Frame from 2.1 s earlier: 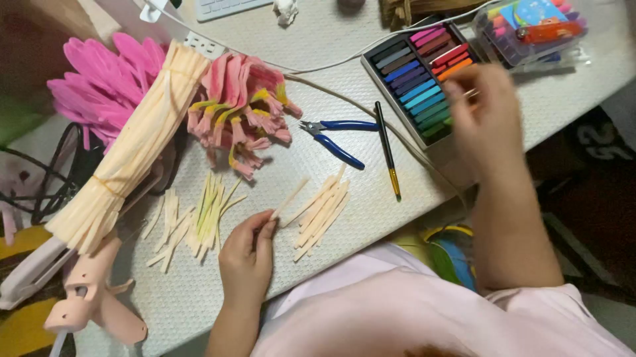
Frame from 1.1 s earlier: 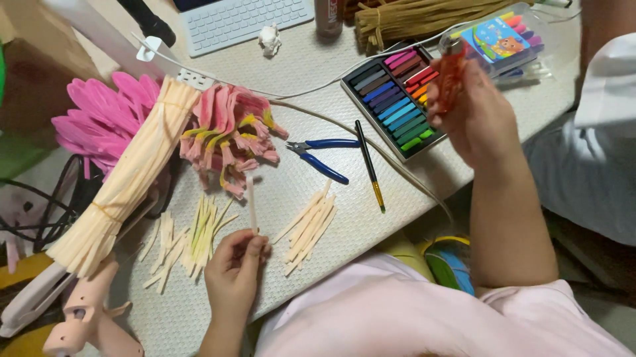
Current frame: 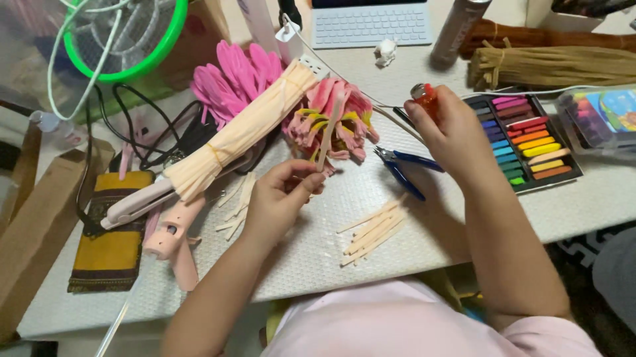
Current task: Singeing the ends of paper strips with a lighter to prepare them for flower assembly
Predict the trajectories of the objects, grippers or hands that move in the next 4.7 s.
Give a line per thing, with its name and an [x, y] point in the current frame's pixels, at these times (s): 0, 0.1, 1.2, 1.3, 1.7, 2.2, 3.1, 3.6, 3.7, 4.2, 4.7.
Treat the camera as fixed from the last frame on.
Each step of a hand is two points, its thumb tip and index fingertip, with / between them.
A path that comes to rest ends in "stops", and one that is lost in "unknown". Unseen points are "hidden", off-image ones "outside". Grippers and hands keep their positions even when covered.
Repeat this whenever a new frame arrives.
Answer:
orange-red lighter: [426, 101] [409, 104] [401, 125] [400, 126] [392, 135] [370, 149] [351, 164] [375, 143] [379, 140] [397, 121] [377, 140]
cream strip: [329, 131] [327, 129] [353, 145] stops
left hand: [322, 177]/[318, 168] [320, 174]/[315, 166] [315, 179]/[315, 172] [314, 179]/[315, 173] [313, 177]/[315, 171] [315, 178]/[316, 171] [316, 182]/[305, 168] [318, 182]/[307, 170] stops
right hand: [402, 113]/[422, 113] [391, 121]/[397, 119] [406, 112]/[395, 136] [402, 109]/[391, 140] [393, 119]/[389, 153] [375, 133]/[373, 166] [357, 152]/[361, 176] [378, 131]/[375, 161] [380, 126]/[376, 156] [404, 105]/[389, 140] [378, 123]/[376, 156]

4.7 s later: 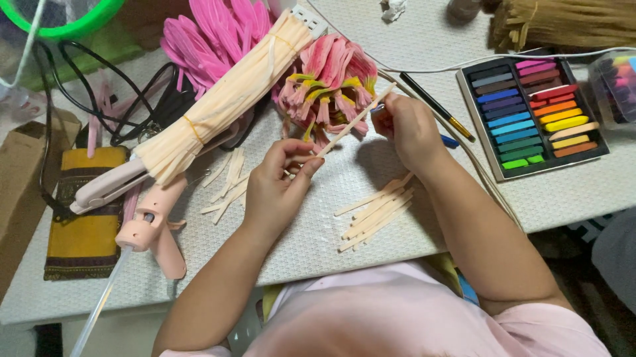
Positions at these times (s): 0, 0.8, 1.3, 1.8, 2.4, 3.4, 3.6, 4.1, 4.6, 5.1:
orange-red lighter: [383, 117] [357, 138] [341, 153] [364, 133] [386, 118] [360, 133] [400, 105] [360, 140] [353, 153] [351, 156]
cream strip: [356, 120] [355, 119] [358, 118] [359, 119] [360, 121] [353, 121] [355, 134] [346, 112] stops
left hand: [320, 160]/[310, 149] [320, 159]/[309, 148] [319, 160]/[308, 147] [321, 162]/[309, 149] [325, 163]/[312, 149] [327, 165]/[315, 151] [329, 171]/[318, 158] [323, 166]/[313, 155] stops
right hand: [384, 98]/[381, 134] [360, 122]/[364, 150] [343, 137]/[349, 161] [365, 120]/[363, 148] [388, 100]/[375, 125] [339, 147]/[335, 130] [367, 106]/[369, 114] [362, 121]/[354, 143] [356, 137]/[346, 159] [354, 143]/[353, 165]

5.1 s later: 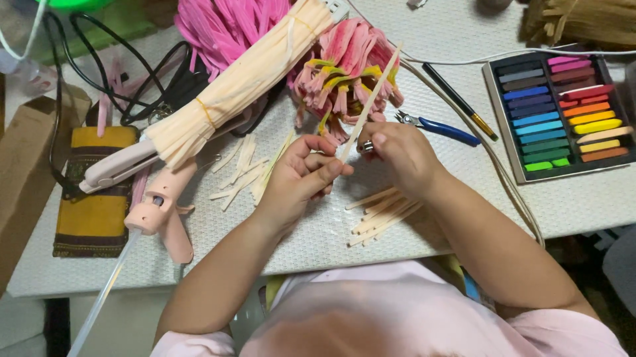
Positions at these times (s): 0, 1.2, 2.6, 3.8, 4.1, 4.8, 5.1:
orange-red lighter: [370, 148] [368, 151] [434, 86] [453, 77] [450, 87] [440, 104] [439, 98]
cream strip: [371, 103] [377, 110] [389, 115] [357, 177] [350, 176] stops
cream strip: hidden hidden hidden hidden hidden [370, 106] [376, 117]
left hand: [340, 162]/[331, 150] [345, 168]/[337, 156] [350, 177]/[343, 166] [330, 206]/[327, 197] [357, 211]/[353, 210] [319, 140]/[310, 132] [323, 147]/[315, 140]
right hand: [375, 134]/[371, 158] [373, 138]/[376, 156] [465, 72]/[416, 108] [434, 80]/[434, 87] [461, 76]/[428, 100] [449, 76]/[428, 116] [466, 70]/[427, 102]

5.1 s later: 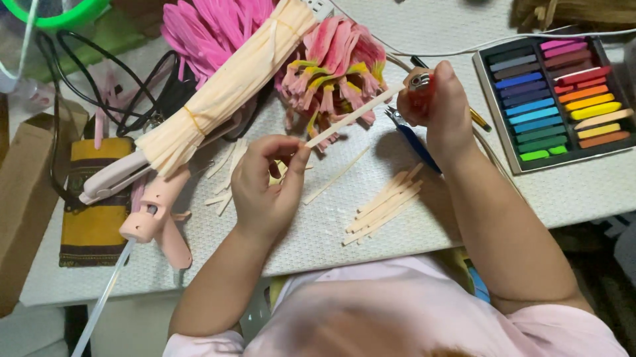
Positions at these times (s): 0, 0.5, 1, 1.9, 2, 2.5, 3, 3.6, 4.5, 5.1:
orange-red lighter: [420, 92] [408, 106] [399, 113] [365, 136] [359, 140] [351, 143] [381, 123] [409, 100] [355, 138] [363, 139]
right hand: [444, 62]/[410, 97] [412, 82]/[395, 119] [402, 92]/[385, 125] [365, 122]/[357, 144] [355, 123]/[340, 148] [353, 133]/[348, 159] [388, 109]/[379, 138] [424, 81]/[399, 109] [357, 126]/[355, 158] [366, 120]/[352, 154]

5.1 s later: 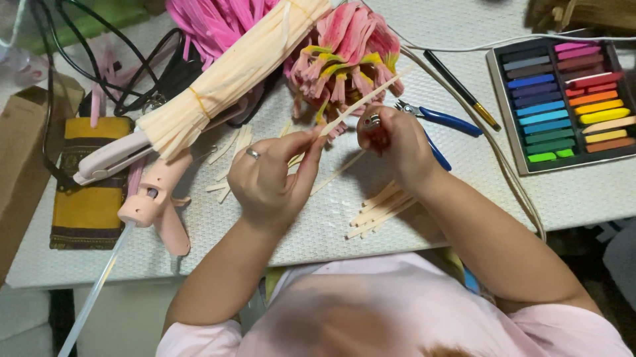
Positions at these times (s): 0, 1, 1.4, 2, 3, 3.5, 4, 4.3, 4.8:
orange-red lighter: [377, 132] [373, 135] [363, 135] [394, 108] [464, 61] [459, 70] [451, 73] [442, 77] [440, 77]
cream strip: [367, 99] [374, 103] [374, 103] [372, 100] [340, 137] [350, 159] stops
left hand: [318, 139]/[311, 138] [325, 142]/[318, 139] [328, 146]/[317, 141] [326, 143]/[318, 140] [321, 155]/[322, 148] [330, 190]/[328, 184] [364, 207]/[361, 206] [377, 209]/[370, 209] [379, 200]/[377, 198]
right hand: [382, 112]/[364, 147] [363, 119]/[367, 153] [373, 118]/[355, 147] [408, 94]/[382, 128] [506, 34]/[443, 67] [497, 44]/[439, 75] [483, 46]/[429, 79] [474, 50]/[421, 82] [469, 50]/[417, 84]

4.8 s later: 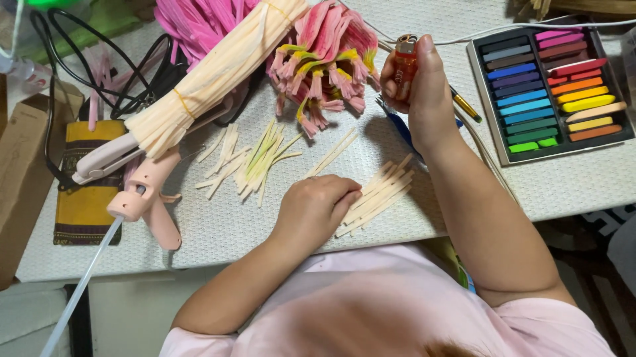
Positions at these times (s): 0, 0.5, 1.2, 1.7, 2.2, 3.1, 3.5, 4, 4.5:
orange-red lighter: [403, 69] [408, 66] [378, 100] [383, 96] [362, 118] [336, 132] [360, 115] [376, 101] [371, 108]
cream strip: [383, 177] [378, 169] [313, 102] [322, 108] [324, 109] [325, 111] [323, 108] [329, 110] [341, 109]
left hand: [357, 193]/[357, 191] [340, 176]/[342, 172] [276, 124]/[262, 108] [283, 131]/[270, 115] [287, 132]/[274, 118] [284, 132]/[274, 119] [282, 131]/[272, 120] [292, 134]/[278, 118] [311, 141]/[301, 120]
right hand: [426, 41]/[384, 77] [429, 40]/[388, 73] [382, 77]/[368, 113] [389, 78]/[375, 99] [368, 100]/[352, 122] [341, 121]/[331, 148] [366, 95]/[351, 124] [384, 75]/[367, 111] [373, 86]/[362, 120]

